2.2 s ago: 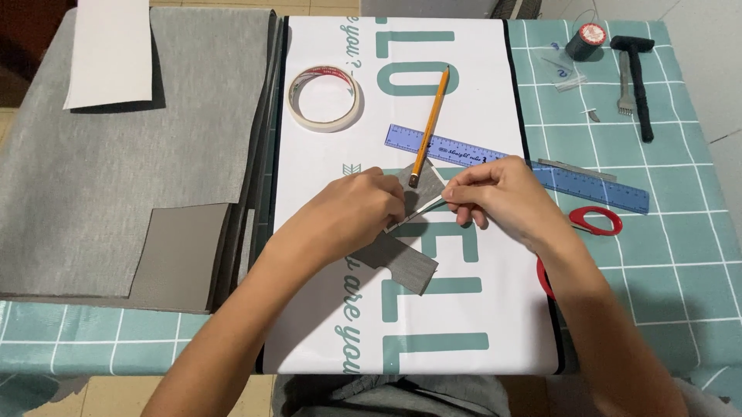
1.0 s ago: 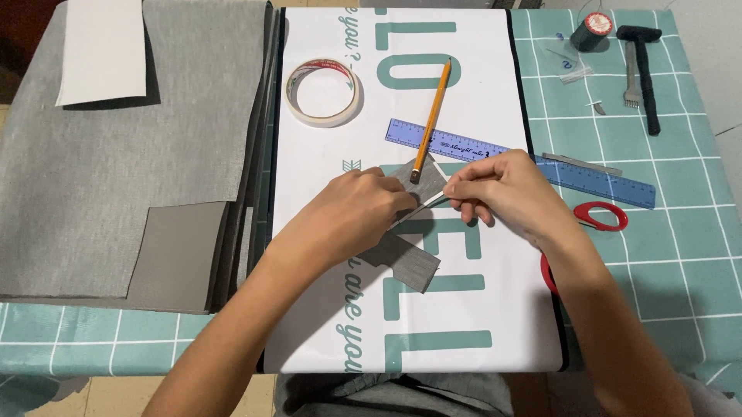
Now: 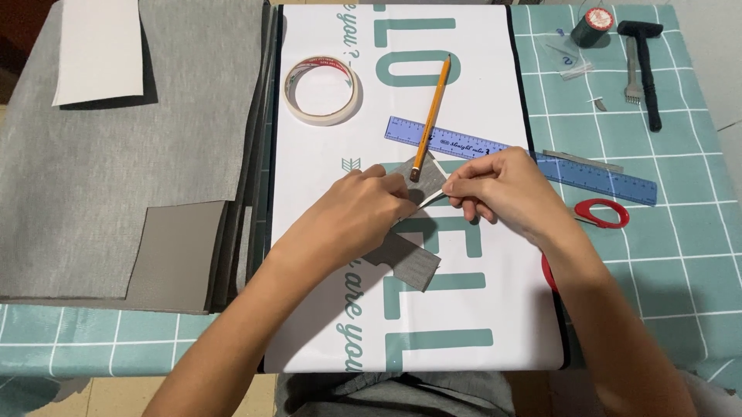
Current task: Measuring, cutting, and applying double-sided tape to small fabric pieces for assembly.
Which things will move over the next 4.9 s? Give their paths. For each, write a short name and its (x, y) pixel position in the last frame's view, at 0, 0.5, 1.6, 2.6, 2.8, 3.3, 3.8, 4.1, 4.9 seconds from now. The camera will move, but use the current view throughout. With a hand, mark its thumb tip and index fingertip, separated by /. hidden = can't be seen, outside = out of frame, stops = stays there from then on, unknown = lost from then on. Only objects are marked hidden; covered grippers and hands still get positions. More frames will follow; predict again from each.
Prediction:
left hand: (382, 214)/(406, 213) (382, 210)/(408, 212) (386, 213)/(403, 214) (391, 208)/(412, 202) (394, 205)/(423, 194) (392, 207)/(416, 206) (392, 201)/(413, 209) (387, 203)/(403, 212) (405, 217)/(388, 176)
right hand: (450, 188)/(444, 195) (451, 189)/(446, 196) (454, 196)/(451, 198) (454, 182)/(468, 184) (451, 189)/(461, 189) (445, 191)/(455, 193) (447, 191)/(455, 194) (448, 188)/(456, 193) (467, 168)/(476, 172)

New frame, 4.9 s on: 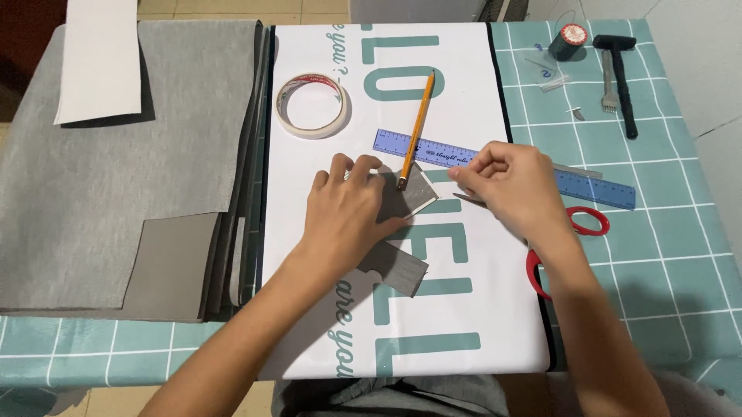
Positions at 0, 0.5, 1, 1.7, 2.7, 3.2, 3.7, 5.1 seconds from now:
gray rectangular fabric piece: (401, 195) (403, 203) (404, 175) (402, 153) (414, 140) (428, 155) (425, 201) (409, 212)
thin double-sided tape strip: (417, 211) (418, 222) (410, 202) (404, 182) (410, 171) (423, 184) (402, 223) hidden
left hand: (396, 225)/(378, 186) (394, 230)/(384, 187) (395, 203)/(391, 144) (397, 186)/(341, 78) (382, 175)/(351, 74) (383, 170)/(391, 107) (401, 190)/(414, 186) (406, 169)/(411, 166)
right hand: (454, 177)/(463, 180) (442, 179)/(445, 163) (428, 210)/(426, 197) (419, 179)/(422, 174) (439, 169)/(435, 190) (475, 147)/(468, 156) (421, 172)/(413, 167) (426, 177)/(403, 170)

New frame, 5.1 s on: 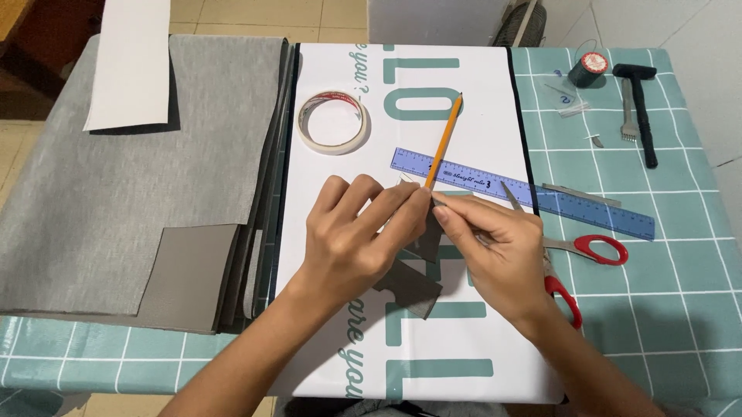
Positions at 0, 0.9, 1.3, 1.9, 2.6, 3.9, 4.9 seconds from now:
gray rectangular fabric piece: (427, 236) (431, 233) (435, 231) (433, 247) (447, 232) (638, 144) (462, 209)
thin double-sided tape strip: hidden hidden hidden (402, 260) (417, 252) hidden hidden
left hand: (426, 193)/(431, 191) (426, 192)/(435, 188) (434, 189)/(436, 189) (418, 190)/(428, 200) (428, 195)/(424, 202) (587, 124)/(587, 130) (451, 190)/(456, 178)
right hand: (446, 202)/(423, 194) (455, 201)/(435, 193) (455, 206)/(440, 197) (452, 209)/(435, 203) (471, 192)/(453, 196) (720, 124)/(715, 122) (495, 185)/(493, 169)

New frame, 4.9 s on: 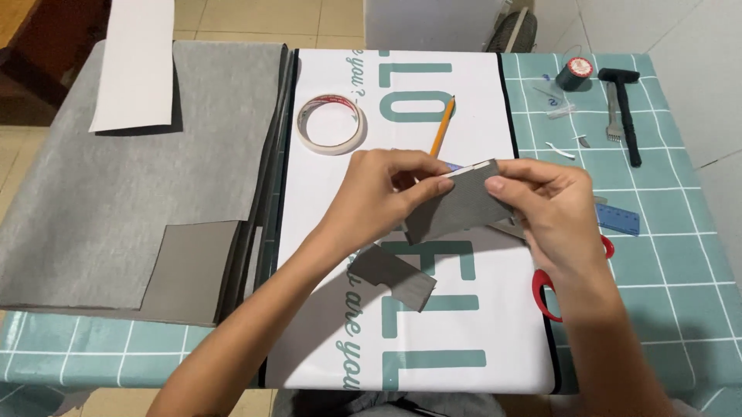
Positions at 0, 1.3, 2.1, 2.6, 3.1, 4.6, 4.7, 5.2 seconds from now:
gray rectangular fabric piece: (458, 205) (445, 214) (446, 220) (434, 224) (438, 227) (438, 209) stops
left hand: (448, 186)/(452, 175) (431, 174)/(434, 185) (452, 182)/(449, 177) (446, 185)/(448, 184) (451, 191)/(456, 186) (456, 177)/(451, 177) stops
right hand: (490, 182)/(487, 167) (459, 203)/(454, 189) (462, 204)/(459, 188) (455, 210)/(452, 189) (460, 203)/(458, 190) (462, 195)/(460, 185) stops

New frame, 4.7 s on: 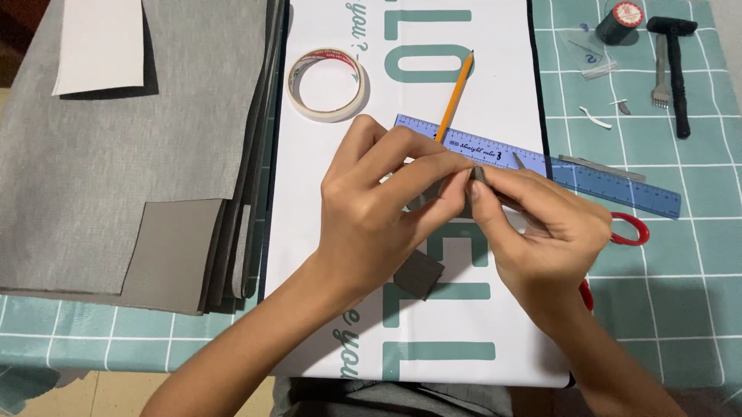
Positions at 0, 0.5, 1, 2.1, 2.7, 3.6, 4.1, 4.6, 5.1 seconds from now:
gray rectangular fabric piece: (446, 197) (448, 195) (444, 196) (458, 202) (455, 203) (448, 198) (463, 194) (466, 194) (449, 185)
left hand: (469, 159)/(465, 159) (473, 160)/(467, 160) (465, 157)/(459, 163) (458, 151)/(459, 163) (470, 160)/(461, 161) (460, 153)/(453, 162) (461, 159)/(460, 173) (450, 154)/(447, 164) (395, 130)/(427, 126)
right hand: (478, 179)/(476, 168) (478, 181)/(480, 168) (474, 185)/(477, 169) (477, 179)/(475, 171) (481, 182)/(480, 168) (476, 185)/(474, 168) (483, 177)/(475, 178) (495, 167)/(490, 166) (498, 157)/(486, 141)

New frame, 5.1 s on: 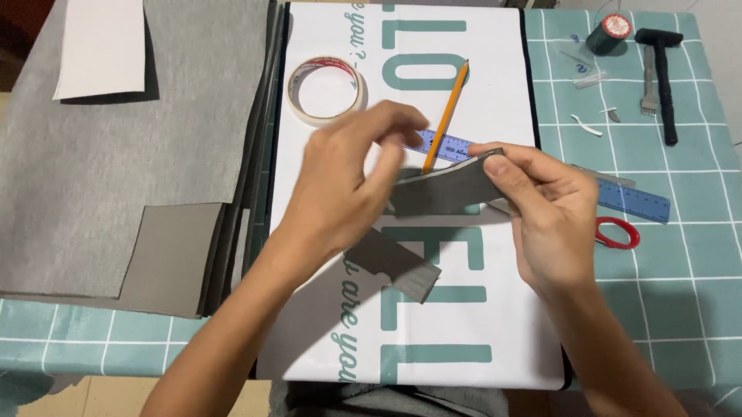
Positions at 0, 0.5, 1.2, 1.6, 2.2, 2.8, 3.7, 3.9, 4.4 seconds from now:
gray rectangular fabric piece: (446, 189) (448, 188) (430, 200) (450, 201) (453, 202) (455, 200) (457, 197) stops
left hand: (395, 135)/(425, 131) (446, 179)/(448, 171) (437, 178)/(442, 171) (445, 141)/(448, 161) (447, 147)/(446, 160) (449, 146)/(450, 155) (456, 149)/(455, 154) (454, 143)/(453, 153) (451, 143)/(455, 158)
right hand: (493, 161)/(482, 146) (505, 188)/(476, 156) (523, 140)/(461, 155) (474, 179)/(470, 172) (471, 182)/(467, 166) (474, 180)/(471, 161) stops

